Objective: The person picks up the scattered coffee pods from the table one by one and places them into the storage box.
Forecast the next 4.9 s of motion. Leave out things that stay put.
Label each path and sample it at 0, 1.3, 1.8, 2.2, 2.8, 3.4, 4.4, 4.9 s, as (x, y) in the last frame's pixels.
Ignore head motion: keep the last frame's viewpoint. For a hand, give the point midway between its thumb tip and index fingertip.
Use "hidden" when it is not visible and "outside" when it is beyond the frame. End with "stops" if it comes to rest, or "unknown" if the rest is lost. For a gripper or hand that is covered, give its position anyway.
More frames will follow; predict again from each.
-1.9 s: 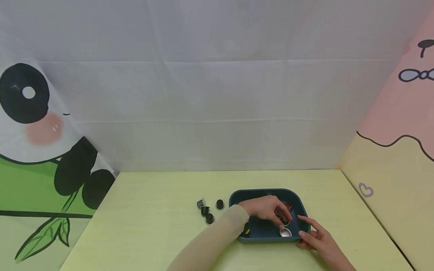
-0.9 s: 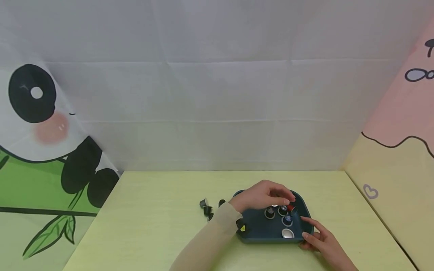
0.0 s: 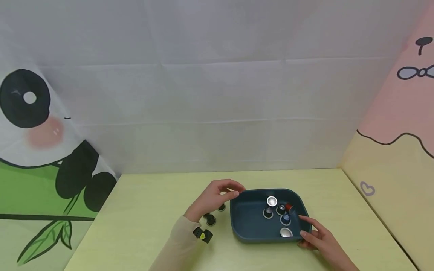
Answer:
black coffee pod: (211, 220) (211, 220) (212, 227) (212, 232) (212, 233) (212, 234) (209, 225) (208, 219)
left hand: (236, 190) (206, 216) (208, 225) (208, 231) (208, 232) (207, 231) (205, 221) (205, 216)

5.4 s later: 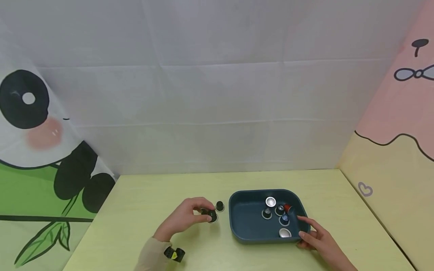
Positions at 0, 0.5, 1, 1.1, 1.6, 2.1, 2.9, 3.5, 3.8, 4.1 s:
black coffee pod: (212, 216) (220, 213) (233, 211) (235, 210) (251, 205) (264, 202) (279, 202) (279, 210) (277, 215) (276, 216)
left hand: (208, 213) (215, 209) (228, 207) (230, 207) (247, 202) (258, 199) (273, 200) (274, 207) (272, 213) (272, 213)

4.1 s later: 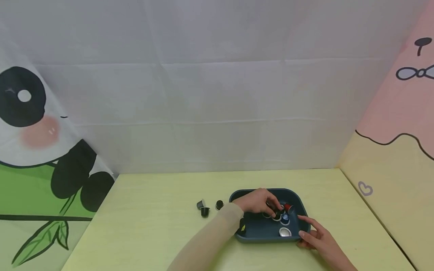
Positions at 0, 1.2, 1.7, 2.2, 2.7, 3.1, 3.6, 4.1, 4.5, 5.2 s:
black coffee pod: (205, 212) (205, 212) (205, 212) (205, 212) (205, 212) (205, 212) (205, 212) (204, 218) stops
left hand: (272, 213) (276, 201) (269, 197) (252, 193) (223, 194) (207, 200) (202, 207) (201, 217) stops

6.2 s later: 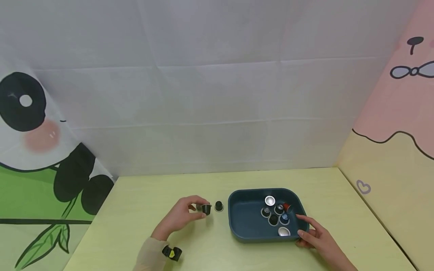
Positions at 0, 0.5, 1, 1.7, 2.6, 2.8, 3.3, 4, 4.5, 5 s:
black coffee pod: (206, 209) (212, 203) (235, 198) (259, 193) (285, 205) (288, 212) (290, 221) (293, 230) stops
left hand: (203, 209) (209, 203) (231, 198) (254, 193) (279, 204) (282, 211) (284, 220) (285, 222) (287, 216) (285, 206)

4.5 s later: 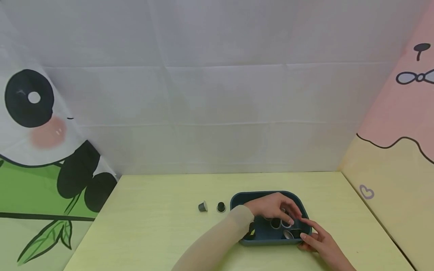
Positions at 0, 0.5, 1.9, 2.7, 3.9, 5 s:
left hand: (290, 219) (288, 209) (236, 194) (201, 196) (202, 204) (203, 206)

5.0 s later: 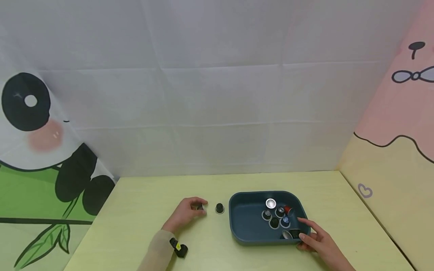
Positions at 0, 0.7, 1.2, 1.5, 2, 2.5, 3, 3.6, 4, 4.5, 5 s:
gray coffee pod with silver lid: (201, 207) (204, 205) (209, 200) (214, 198) (225, 193) (246, 186) (261, 186) (273, 202) (278, 220) (276, 229) (277, 234)
left hand: (201, 207) (201, 203) (206, 198) (210, 197) (221, 192) (241, 186) (257, 184) (268, 201) (272, 218) (273, 224) (276, 218)

